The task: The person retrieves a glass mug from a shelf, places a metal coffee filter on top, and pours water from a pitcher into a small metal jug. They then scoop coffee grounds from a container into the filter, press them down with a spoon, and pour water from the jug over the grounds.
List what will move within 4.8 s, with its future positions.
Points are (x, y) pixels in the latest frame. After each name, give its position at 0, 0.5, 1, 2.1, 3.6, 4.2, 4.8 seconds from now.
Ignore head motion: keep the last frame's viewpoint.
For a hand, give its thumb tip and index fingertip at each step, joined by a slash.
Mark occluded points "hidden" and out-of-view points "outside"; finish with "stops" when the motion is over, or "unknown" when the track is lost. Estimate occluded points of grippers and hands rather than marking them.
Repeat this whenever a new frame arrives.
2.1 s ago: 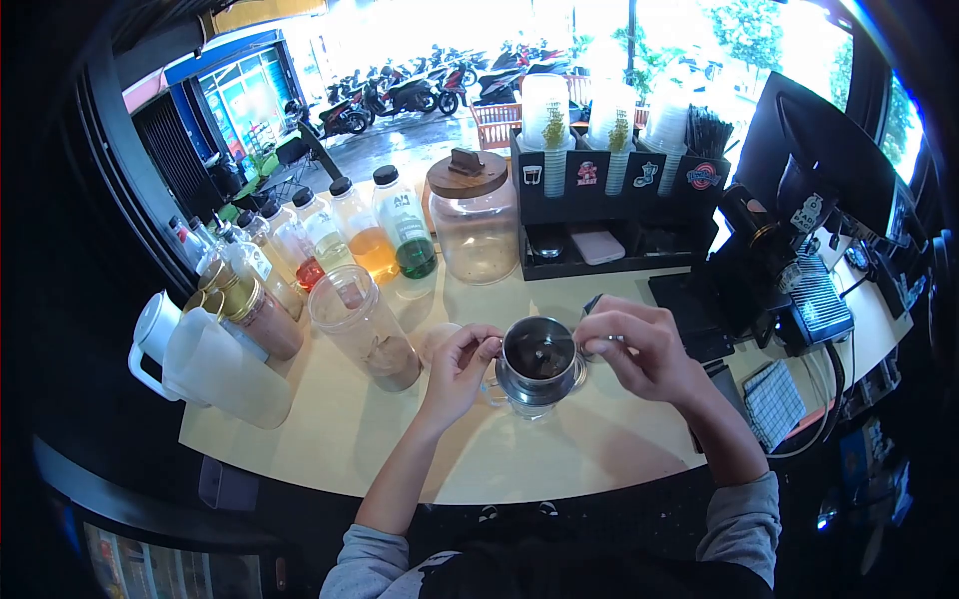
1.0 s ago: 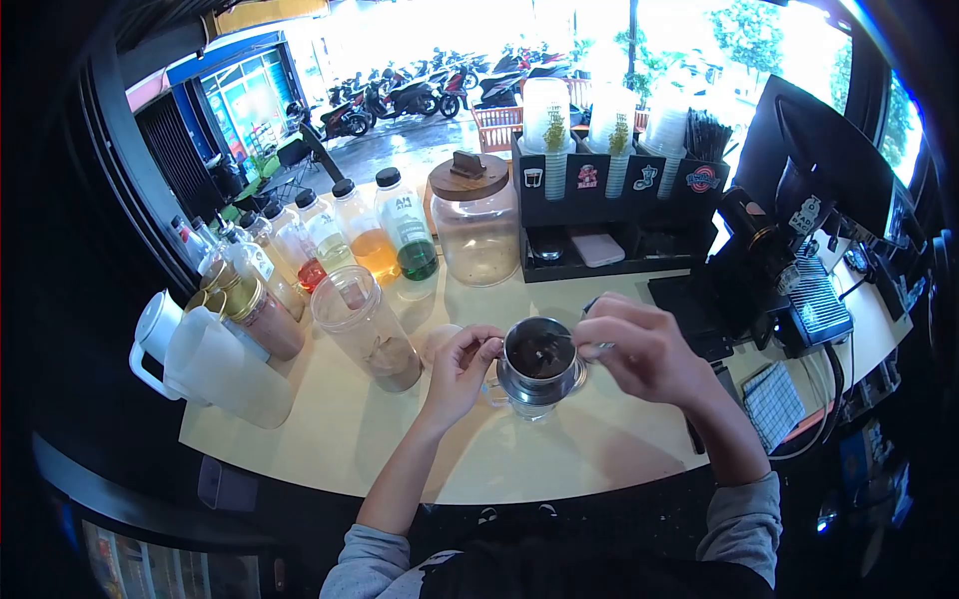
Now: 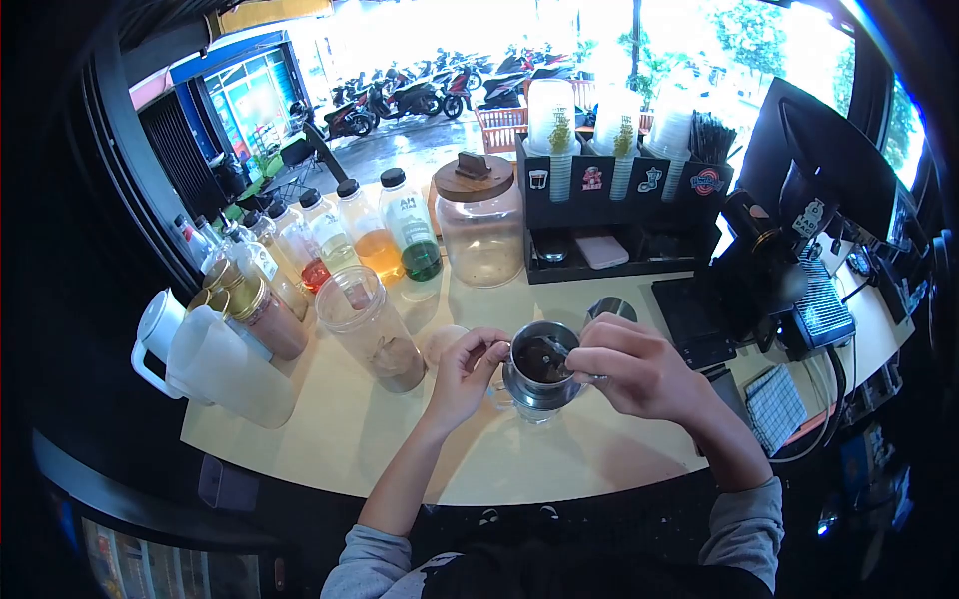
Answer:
metal spoon: (566, 356) (581, 355) (582, 339) (531, 356) (590, 334) (586, 337) (591, 327)
right hand: (585, 381)/(574, 360) (593, 377)/(585, 356) (606, 353)/(600, 344) (531, 366)/(535, 347) (613, 341)/(601, 336) (604, 337)/(592, 336) (626, 304)/(599, 320)

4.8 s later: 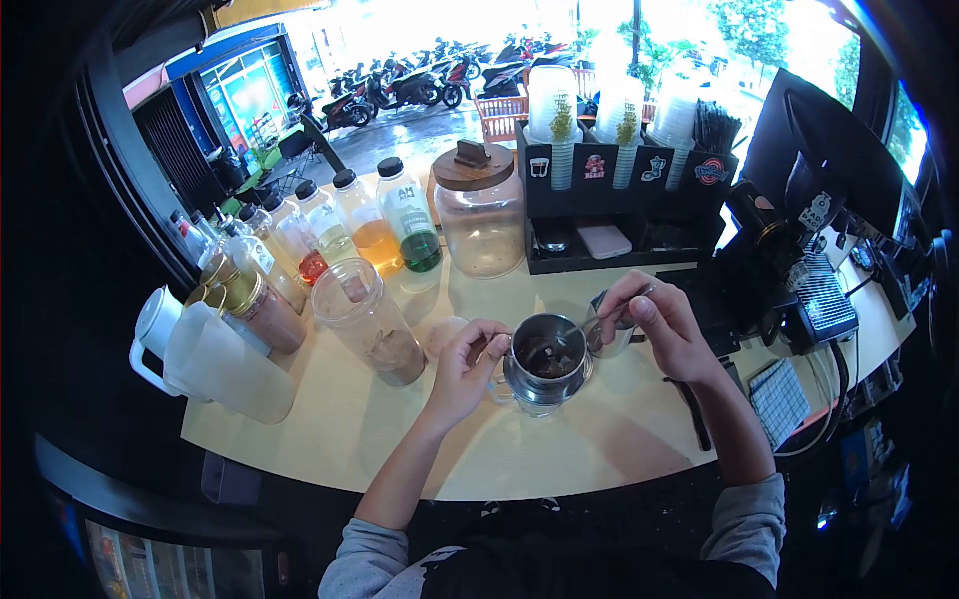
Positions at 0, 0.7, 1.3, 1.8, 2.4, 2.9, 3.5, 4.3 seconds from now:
metal spoon: (596, 322) (585, 324) (587, 325) (585, 335) (598, 338) (598, 340) (578, 345) (555, 366)
left hand: (508, 340)/(514, 335) (510, 342)/(508, 339) (508, 349)/(507, 343) (508, 348)/(506, 343) (509, 347)/(507, 343) (509, 338)/(508, 338) (505, 333)/(510, 341) (509, 334)/(506, 317)
right hand: (633, 298)/(604, 314) (649, 277)/(615, 307) (633, 294)/(618, 313) (603, 350)/(609, 337) (607, 351)/(614, 337) (606, 355)/(616, 341) (581, 366)/(596, 349) (555, 382)/(557, 361)

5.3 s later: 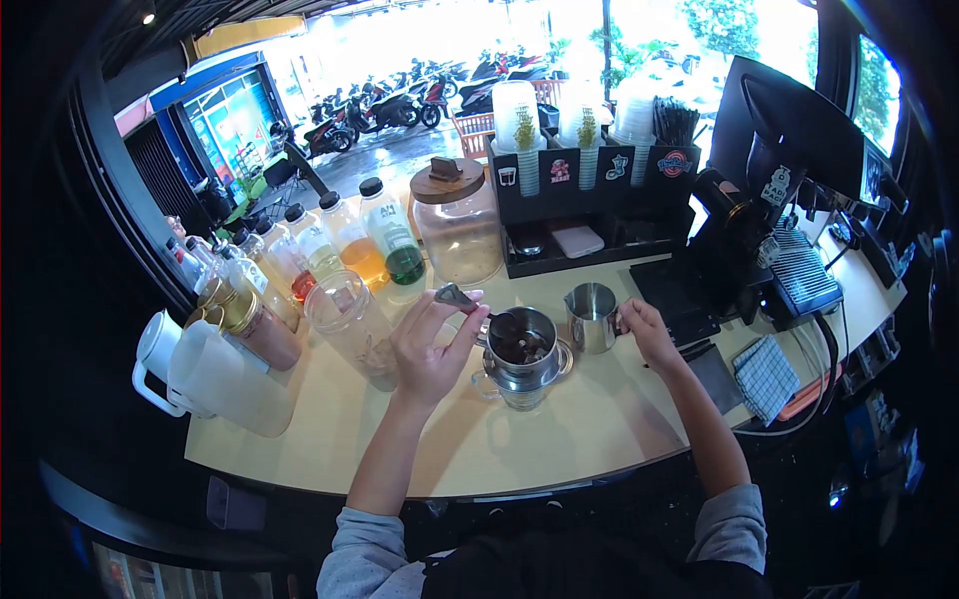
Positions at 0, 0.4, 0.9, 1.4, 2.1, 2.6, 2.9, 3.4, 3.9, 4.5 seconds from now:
metal spoon: (482, 311) (476, 298) (475, 299) (473, 302) (479, 308) (484, 312) (471, 319) (483, 332) (509, 341) (542, 352)
small metal jug: (592, 317) (583, 288) (567, 284) (569, 284) (562, 282) (582, 281) (603, 287) (592, 318) (574, 311) (574, 311)
left hand: (482, 310)/(474, 298) (477, 296)/(465, 288) (477, 295)/(465, 287) (475, 299)/(463, 290) (481, 309)/(471, 299) (489, 313)/(479, 303) (479, 320)/(468, 308) (486, 334)/(481, 321) (527, 356)/(536, 334) (482, 326)/(484, 334)
right hand: (621, 305)/(622, 323) (618, 252)/(625, 274) (575, 257)/(597, 266) (574, 258)/(599, 266) (564, 256)/(594, 262) (595, 254)/(617, 263) (620, 256)/(635, 271) (621, 300)/(629, 313) (559, 361)/(542, 313) (558, 378)/(559, 363)

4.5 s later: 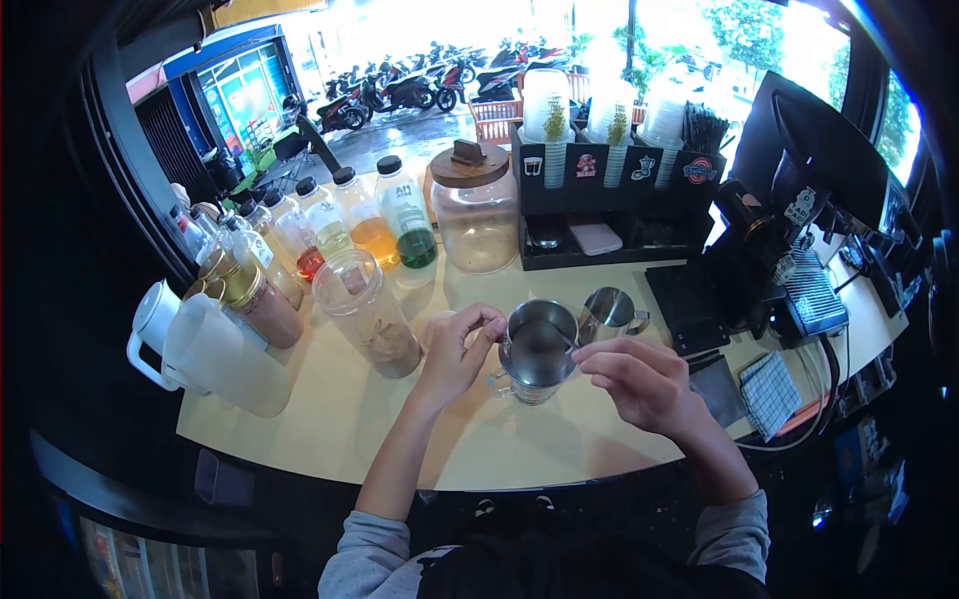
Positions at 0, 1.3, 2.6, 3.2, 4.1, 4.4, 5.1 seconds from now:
metal spoon: (571, 355) (584, 322) (590, 316) (597, 320) (600, 324) (600, 322) (593, 313)
right hand: (584, 383)/(588, 368) (622, 332)/(607, 328) (659, 279)/(628, 287) (654, 273)/(624, 285) (659, 262)/(615, 272) (652, 266)/(610, 275) (645, 260)/(606, 270)

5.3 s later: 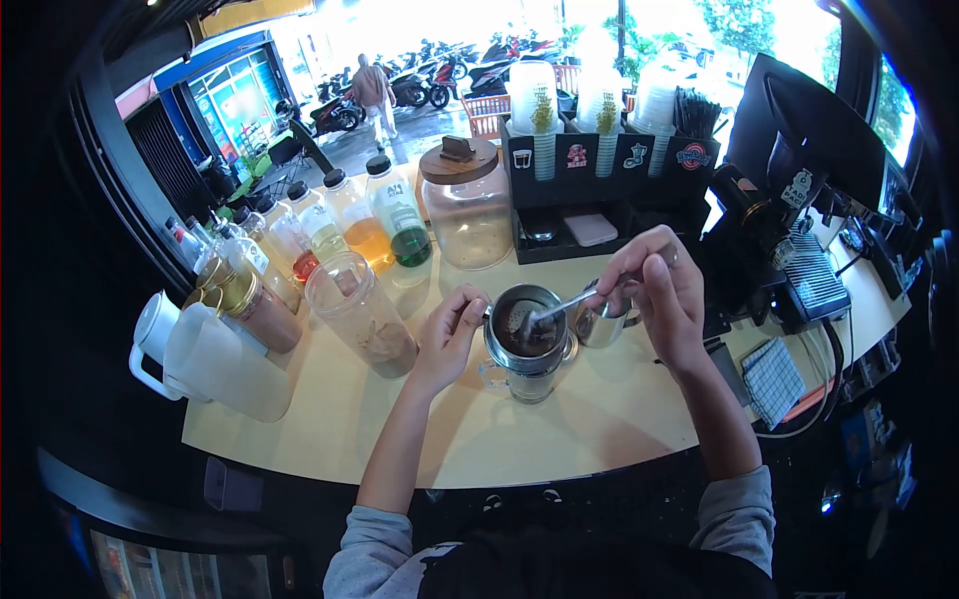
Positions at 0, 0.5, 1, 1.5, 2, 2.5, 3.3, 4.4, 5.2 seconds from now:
metal spoon: (580, 298) (577, 309) (583, 313) (587, 309) (581, 311) (594, 307) (567, 314) (566, 340) (525, 336)
metal coffee filter: (527, 328) (531, 328) (533, 328) (533, 328) (534, 328) (534, 329) (528, 314) (532, 339) (536, 346)
left hand: (478, 301)/(486, 312) (477, 303)/(490, 312) (482, 306)/(492, 312) (482, 306)/(491, 310) (485, 305)/(492, 309) (486, 308)/(493, 313) (485, 306)/(487, 307) (487, 311)/(498, 319) (531, 332)/(537, 315)
right hand: (654, 253)/(618, 257) (634, 294)/(616, 300) (647, 279)/(628, 287) (651, 272)/(629, 282) (646, 271)/(622, 284) (635, 253)/(615, 269) (576, 364)/(585, 342) (575, 360)/(580, 338) (602, 306)/(600, 272)

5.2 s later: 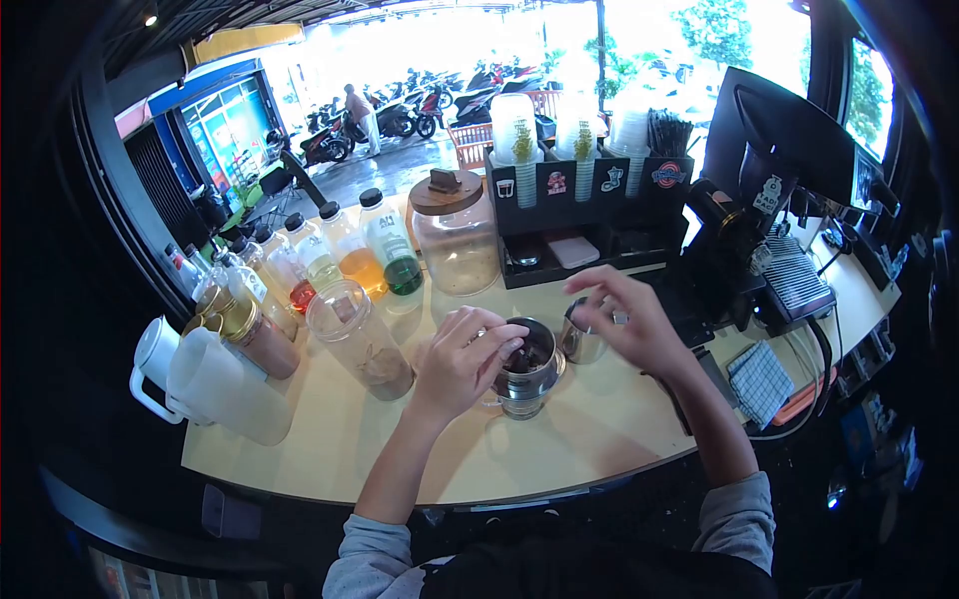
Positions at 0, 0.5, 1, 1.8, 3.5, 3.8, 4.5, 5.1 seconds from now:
metal spoon: (511, 350) (477, 319) (472, 323) (471, 325) (479, 331) (479, 333) stops
small metal jug: (583, 331) (589, 331) (591, 302) (553, 305) (570, 300) (569, 306) (557, 321) (566, 317)
left hand: (516, 347)/(521, 331) (486, 328)/(477, 322) (475, 318)/(459, 320) (473, 318)/(457, 321) (485, 327)/(473, 324) (487, 330)/(473, 329) stops
right hand: (580, 319)/(577, 289) (618, 320)/(618, 333) (626, 263)/(629, 280) (566, 279)/(592, 277) (585, 271)/(612, 272) (589, 277)/(617, 276) (577, 294)/(609, 292) (587, 289)/(613, 289)

